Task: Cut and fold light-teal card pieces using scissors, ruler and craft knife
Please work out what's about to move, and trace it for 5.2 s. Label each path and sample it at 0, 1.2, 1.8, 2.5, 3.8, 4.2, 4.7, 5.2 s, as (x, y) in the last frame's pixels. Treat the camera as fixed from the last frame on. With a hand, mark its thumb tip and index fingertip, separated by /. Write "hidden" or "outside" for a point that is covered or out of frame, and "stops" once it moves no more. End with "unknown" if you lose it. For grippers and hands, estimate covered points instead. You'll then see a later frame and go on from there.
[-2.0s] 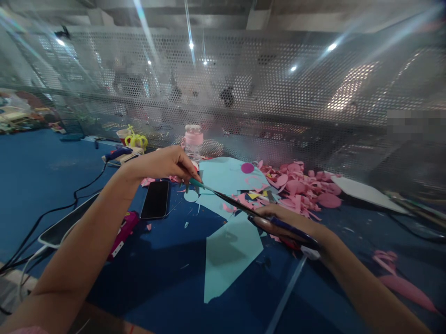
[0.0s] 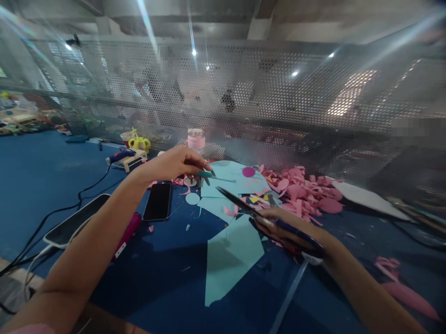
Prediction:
blue-handled scissors: (265, 218) (277, 195) (294, 189) (263, 202) (273, 197) (268, 200) stops
thin light-teal card strip: (220, 179) (249, 192) (246, 183) (238, 185) (229, 190) stops
left hand: (205, 173)/(212, 172) (239, 197)/(241, 184) (238, 195)/(241, 184) (242, 190)/(237, 181) (213, 187)/(223, 188) (214, 190)/(221, 190) stops
right hand: (259, 223)/(269, 231) (261, 193)/(258, 201) (279, 184)/(272, 189) (252, 199)/(257, 206) (269, 197)/(279, 189) (266, 198)/(275, 189) (267, 198)/(275, 190) (270, 196)/(280, 192)

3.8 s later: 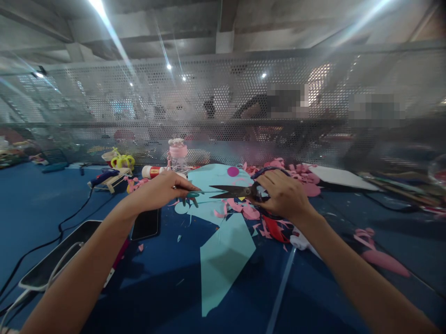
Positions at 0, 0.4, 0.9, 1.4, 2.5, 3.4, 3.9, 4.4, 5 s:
blue-handled scissors: (251, 192) (247, 195) (247, 195) (248, 195) (258, 184) (255, 189) (245, 197) (254, 190) (249, 192)
thin light-teal card strip: (208, 193) (208, 195) (208, 194) (209, 196) (224, 193) (222, 211) (214, 194) (216, 185) (205, 174)
left hand: (192, 193)/(202, 193) (193, 195)/(202, 195) (193, 195)/(202, 195) (193, 197)/(201, 198) (214, 207)/(217, 198) (224, 223)/(225, 214) (224, 200)/(220, 188) (201, 167)/(197, 167) (190, 159)/(187, 158)
right hand: (247, 193)/(255, 184) (244, 195)/(252, 184) (245, 194)/(252, 185) (247, 192)/(256, 186) (243, 181)/(243, 192) (239, 187)/(245, 201) (226, 204)/(235, 202) (236, 192)/(245, 196) (242, 196)/(252, 195)

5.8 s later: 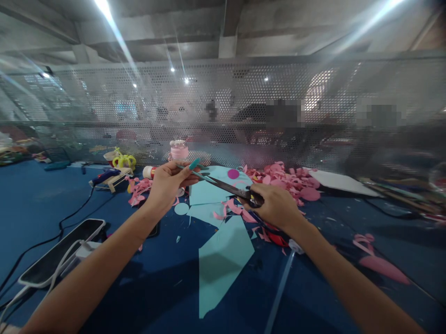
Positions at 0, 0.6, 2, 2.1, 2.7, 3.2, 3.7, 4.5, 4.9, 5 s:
blue-handled scissors: (248, 196) (249, 196) (260, 189) (262, 185) (256, 190) (246, 194) (238, 200) (238, 201) (240, 197) (243, 196)
thin light-teal card strip: (208, 180) (208, 180) (218, 183) (221, 186) (216, 184) (204, 186) (204, 202) (209, 209) (207, 203) (208, 200)
left hand: (199, 165)/(192, 165) (197, 167)/(192, 166) (199, 169)/(196, 168) (201, 171)/(198, 170) (209, 182)/(206, 176) (211, 178)/(213, 179) (216, 194)/(213, 199) (223, 202)/(217, 207) (220, 196)/(214, 200) (218, 192)/(212, 195)
right hand: (242, 199)/(249, 197) (244, 199)/(252, 198) (246, 186)/(256, 198) (248, 180)/(249, 199) (240, 187)/(247, 209) (234, 197)/(237, 213) (228, 205)/(236, 218) (226, 207)/(235, 218) (229, 199)/(236, 214) (232, 196)/(235, 213)

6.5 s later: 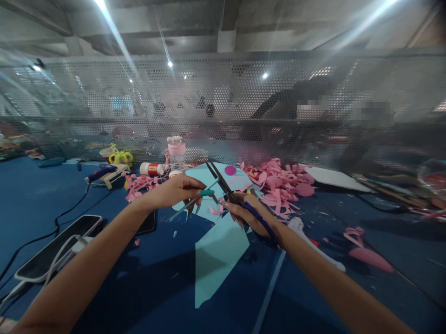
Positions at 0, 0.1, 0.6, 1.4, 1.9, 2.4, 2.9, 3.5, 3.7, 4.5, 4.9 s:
blue-handled scissors: (231, 197) (231, 197) (236, 193) (241, 191) (236, 195) (247, 207) (242, 213) (250, 212) (249, 214) (248, 215) (253, 213)
thin light-teal card strip: (196, 199) (196, 200) (197, 201) (210, 183) (211, 195) (205, 184) (214, 190) (193, 175) (193, 174) (215, 198) (218, 201)
left hand: (206, 196)/(207, 201) (205, 196)/(207, 200) (207, 198)/(206, 200) (189, 166)/(186, 164) (202, 194)/(208, 196) (205, 187)/(214, 185) (210, 194)/(217, 191) (197, 172)/(194, 168) (196, 171)/(194, 167) (217, 192)/(211, 187) (225, 202)/(215, 198)
right hand: (221, 202)/(232, 215) (221, 203)/(231, 214) (222, 196)/(233, 209) (220, 198)/(229, 202) (220, 204)/(227, 201) (232, 209)/(237, 216) (231, 209)/(231, 224) (241, 210)/(237, 223) (240, 212)/(236, 224) (237, 208)/(228, 225) (241, 205)/(235, 229)

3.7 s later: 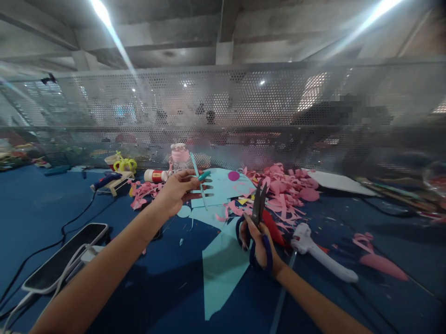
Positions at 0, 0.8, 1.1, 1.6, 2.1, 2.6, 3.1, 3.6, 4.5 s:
thin light-teal card strip: (199, 182) (222, 205) (224, 208) (225, 205) (220, 203) (216, 201) (219, 201) (224, 210) (229, 218)
left hand: (202, 178)/(200, 174) (224, 199)/(217, 194) (232, 210)/(222, 206) (221, 199)/(206, 171) (234, 228)/(249, 231) (221, 202)/(221, 198) (224, 200)/(216, 197) (230, 205)/(220, 202) (216, 217)/(224, 218)
right hand: (247, 220)/(243, 232) (245, 215)/(236, 232) (248, 212)/(243, 237) (247, 209)/(248, 237) (240, 214)/(232, 226) (255, 212)/(248, 225) (240, 216)/(231, 234) (240, 218)/(230, 236) (238, 217)/(238, 239)

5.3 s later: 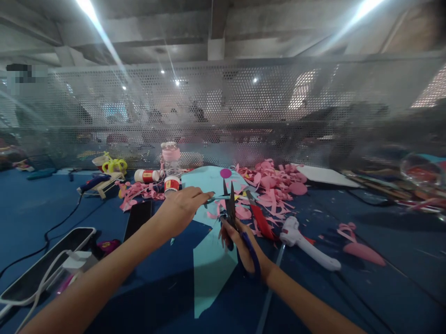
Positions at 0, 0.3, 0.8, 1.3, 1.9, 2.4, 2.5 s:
thin light-teal card strip: (219, 212) (218, 210) (217, 224) (217, 217) (217, 220) (218, 210) (219, 211)
left hand: (195, 199)/(212, 194) (200, 202)/(213, 196) (206, 202)/(215, 191) (207, 204)/(216, 191) (208, 206)/(218, 194) stops
right hand: (224, 222)/(222, 233) (220, 225)/(222, 232) (214, 230)/(222, 233) (224, 222)/(219, 232) (215, 225)/(223, 231) (222, 218)/(220, 230) (224, 218)/(219, 228)

